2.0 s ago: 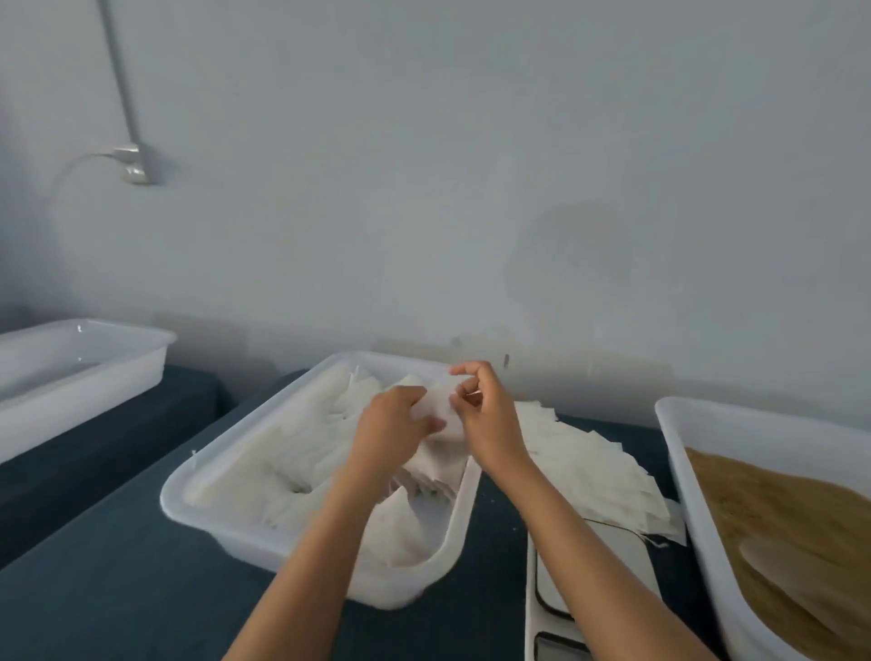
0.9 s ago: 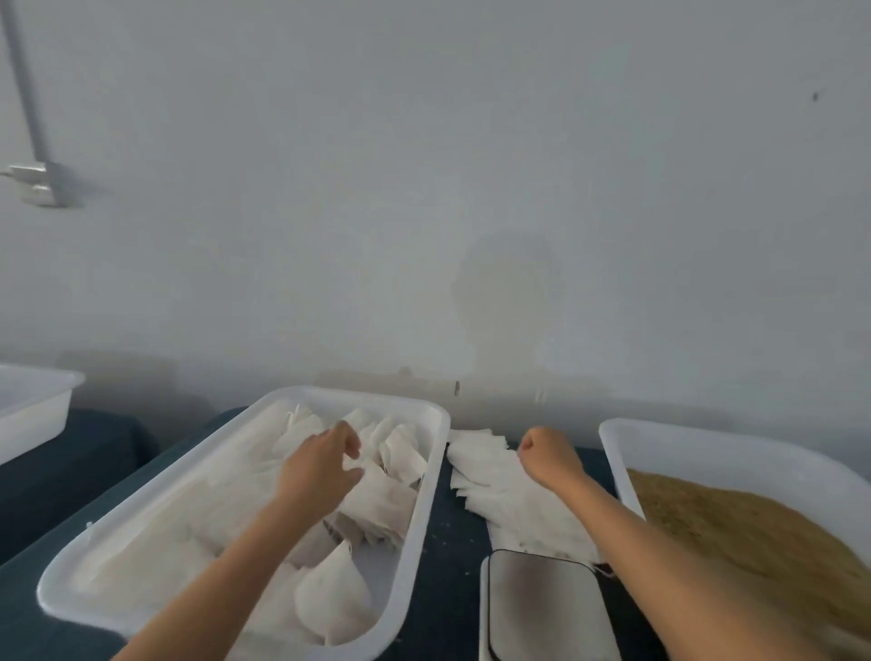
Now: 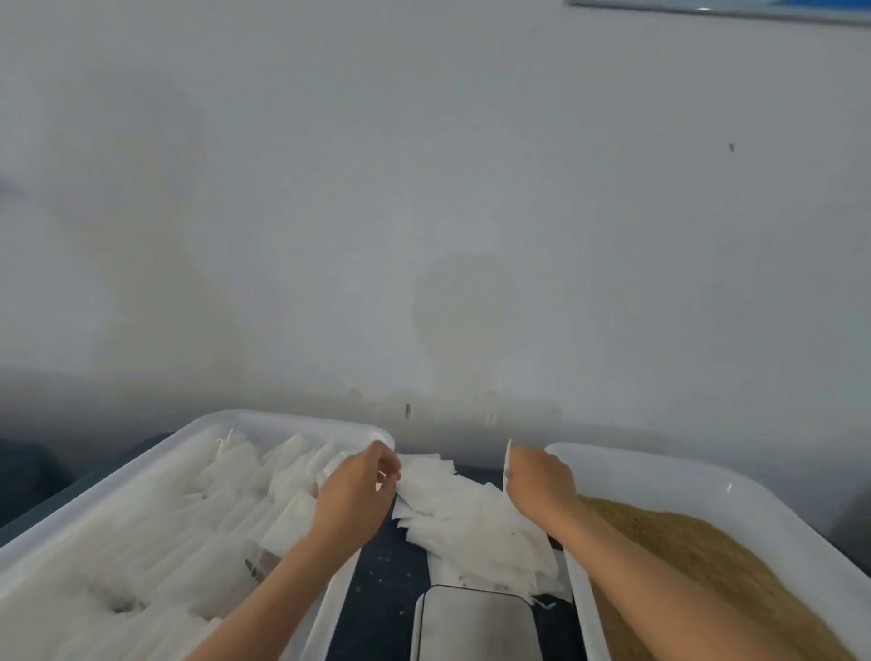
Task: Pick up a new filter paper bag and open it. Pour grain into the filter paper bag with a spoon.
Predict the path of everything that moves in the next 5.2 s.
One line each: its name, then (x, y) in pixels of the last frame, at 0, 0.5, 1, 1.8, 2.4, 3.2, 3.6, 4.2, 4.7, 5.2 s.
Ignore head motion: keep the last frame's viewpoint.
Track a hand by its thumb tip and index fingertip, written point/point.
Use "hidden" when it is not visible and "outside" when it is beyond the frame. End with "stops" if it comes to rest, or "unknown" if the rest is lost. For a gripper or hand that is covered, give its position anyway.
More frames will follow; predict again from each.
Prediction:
white filter paper bag: (508, 466) (647, 482) (677, 552) (707, 571) (698, 577) (659, 572) (643, 530) (651, 548) (673, 573) (667, 581)
clear plastic scoop: (679, 633) (679, 633) (679, 633) (679, 633) (679, 633) (775, 634) (734, 600) (722, 520) (754, 570) (748, 534)
left hand: (393, 469)/(395, 466) (614, 485)/(611, 493) (682, 538)/(670, 543) (720, 558)/(704, 570) (679, 548)/(696, 558) (634, 504)/(630, 515) (646, 520)/(643, 507) (646, 543)/(651, 548) (678, 579)/(678, 568) (663, 567)/(668, 567)
right hand: (519, 464)/(518, 477) (679, 470)/(684, 494) (706, 535)/(720, 558) (711, 537)/(675, 551) (708, 547)/(720, 587) (858, 631)/outside (790, 587)/(795, 604) (792, 565)/(809, 562) (836, 576)/(839, 550) (828, 506)/(828, 496)

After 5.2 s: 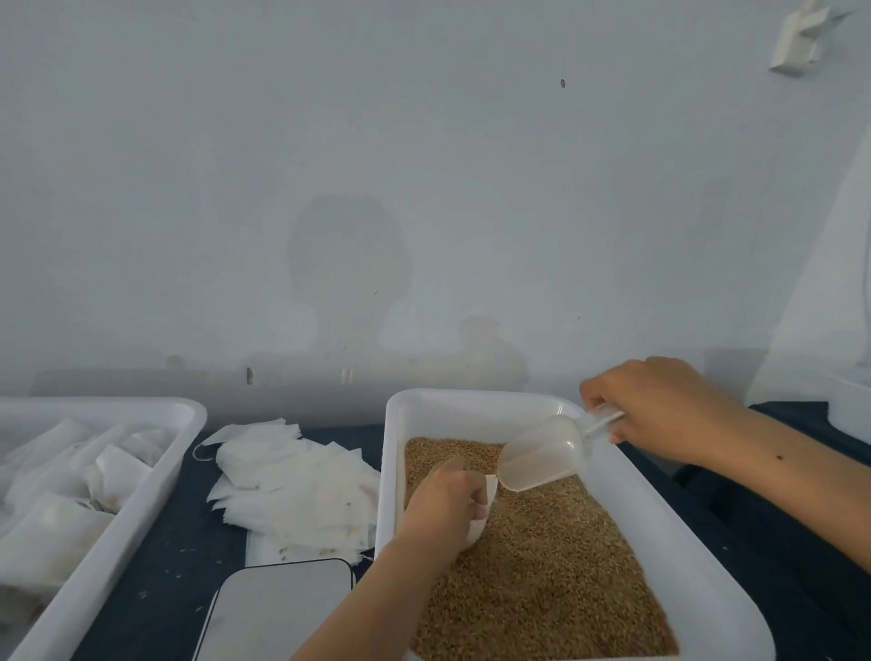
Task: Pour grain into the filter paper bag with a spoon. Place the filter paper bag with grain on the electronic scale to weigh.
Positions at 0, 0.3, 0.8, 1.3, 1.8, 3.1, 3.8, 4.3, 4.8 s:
white filter paper bag: (480, 510) (473, 508) (451, 470) (470, 501) (475, 520) (464, 454) (277, 587) (291, 594) (290, 596)
clear plastic scoop: (544, 454) (569, 528) (499, 556) (548, 468) (536, 464) (515, 523) stops
left hand: (478, 497)/(482, 497) (467, 462)/(470, 467) (433, 446)/(443, 449) (461, 482)/(471, 484) (474, 493)/(481, 495) (451, 408)/(453, 403) (271, 560)/(264, 582) (268, 562)/(253, 552) (201, 556)/(209, 553)
right hand: (603, 419)/(601, 410) (617, 501)/(613, 489) (548, 566)/(557, 543) (615, 484)/(617, 467) (600, 459)/(601, 443) (471, 443)/(462, 456) (296, 550)/(295, 576) (314, 556)/(318, 549) (337, 549)/(337, 521)

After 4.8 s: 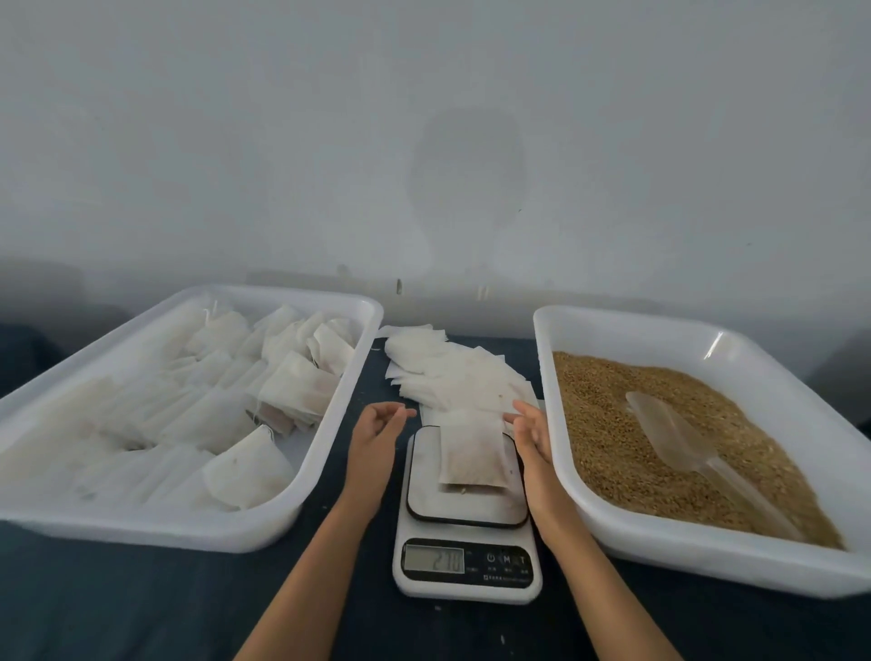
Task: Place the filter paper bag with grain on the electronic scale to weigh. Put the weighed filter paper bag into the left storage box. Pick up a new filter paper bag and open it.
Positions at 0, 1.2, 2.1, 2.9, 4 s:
white filter paper bag: (472, 450) (467, 467) (258, 382) hidden (233, 414)
left hand: (402, 410)/(406, 409) (469, 454)/(446, 412) (249, 392)/(233, 361) (303, 328)/(296, 328) (517, 304)/(515, 326)
right hand: (512, 420)/(507, 401) (478, 445)/(480, 417) (281, 357)/(272, 342) (425, 322)/(415, 313) (578, 269)/(569, 280)

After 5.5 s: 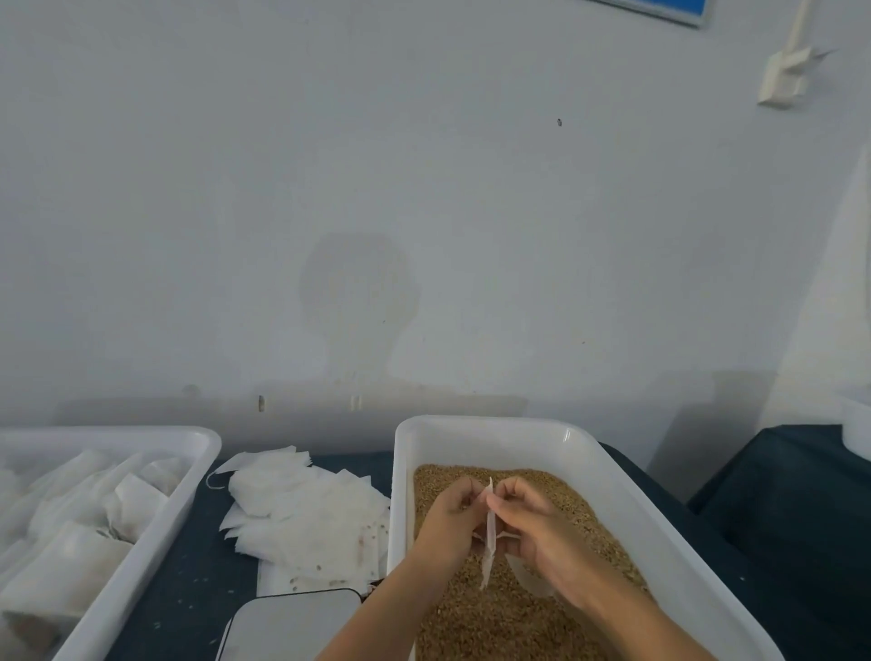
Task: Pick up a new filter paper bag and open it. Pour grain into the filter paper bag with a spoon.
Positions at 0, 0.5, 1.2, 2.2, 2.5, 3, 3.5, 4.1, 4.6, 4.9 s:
white filter paper bag: (489, 534) (498, 548) (477, 490) (480, 519) (468, 507) (467, 528) (461, 540) (454, 519) (450, 509) (455, 528)
clear plastic scoop: (531, 572) (531, 572) (529, 553) (542, 601) (512, 617) (542, 517) (520, 488) (544, 504) (504, 594) (531, 528)
left hand: (489, 491)/(491, 512) (473, 510)/(485, 494) (474, 507)/(478, 480) (474, 508)/(477, 508) (451, 505)/(465, 486) (468, 520)/(472, 513) (468, 517)/(472, 515) (438, 481)/(441, 488) (431, 477)/(433, 484) (447, 501)/(451, 505)
right hand: (484, 504)/(489, 511) (499, 515)/(506, 512) (536, 586)/(570, 542) (587, 562)/(585, 565) (545, 617)/(543, 594) (588, 531)/(605, 521) (563, 472)/(565, 456) (590, 476)/(570, 465) (536, 595)/(541, 577) (575, 544)/(585, 531)

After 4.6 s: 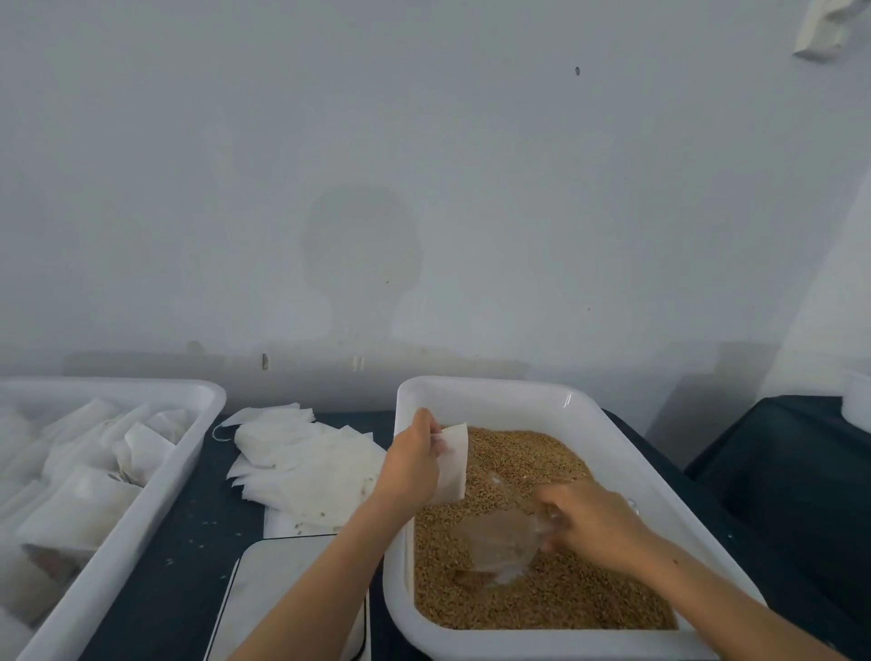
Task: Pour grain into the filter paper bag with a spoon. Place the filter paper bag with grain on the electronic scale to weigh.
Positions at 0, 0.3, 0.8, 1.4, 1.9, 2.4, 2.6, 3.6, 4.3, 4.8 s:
white filter paper bag: (450, 463) (455, 482) (452, 494) (468, 462) (406, 437) (290, 522) (292, 552) (306, 558) (305, 560) (172, 455)
clear plastic scoop: (501, 542) (529, 482) (520, 444) (530, 532) (507, 531) stops
left hand: (433, 433)/(434, 439) (447, 456)/(451, 460) (459, 466)/(460, 467) (459, 422)/(458, 430) (393, 438)/(387, 411) (268, 524)/(244, 550) (281, 550)/(252, 571) (216, 554)/(215, 542) (283, 529)/(262, 503) (156, 456)/(140, 478)
right hand: (532, 544)/(537, 528) (571, 499)/(582, 487) (564, 445)/(572, 434) (567, 525)/(575, 520) (413, 423)/(432, 445) (311, 498)/(308, 523) (310, 523)/(317, 540) (352, 533)/(342, 529) (322, 519)/(328, 521) (192, 421)/(192, 432)

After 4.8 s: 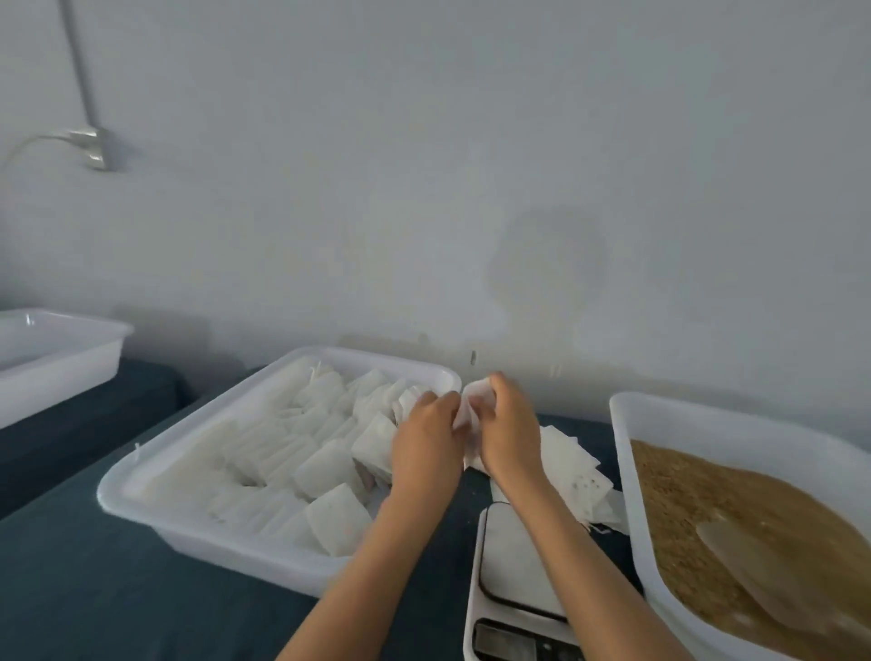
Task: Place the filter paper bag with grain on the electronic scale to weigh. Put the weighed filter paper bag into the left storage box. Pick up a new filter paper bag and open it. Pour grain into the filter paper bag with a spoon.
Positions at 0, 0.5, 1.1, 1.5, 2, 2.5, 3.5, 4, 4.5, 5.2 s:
white filter paper bag: (471, 416) (347, 475) (342, 478) (338, 478) (334, 479) (334, 479) hidden hidden hidden hidden
white filter paper bag: hidden hidden hidden hidden (558, 453) (597, 372) (721, 491) (737, 481) (735, 490) (742, 487)
left hand: (455, 415)/(450, 428) (337, 473)/(339, 468) (344, 474)/(330, 428) (427, 400)/(414, 380) (431, 416)/(424, 400) (550, 403)/(533, 392) (710, 485)/(709, 488) (748, 460)/(740, 479) (739, 483)/(733, 473) (767, 489)/(728, 498)
right hand: (478, 394)/(481, 402) (370, 433)/(362, 435) (346, 446)/(345, 417) (513, 458)/(531, 435) (541, 469)/(545, 453) (640, 359)/(633, 363) (715, 480)/(733, 496) (741, 477)/(736, 482) (731, 473)/(733, 489) (750, 492)/(755, 489)

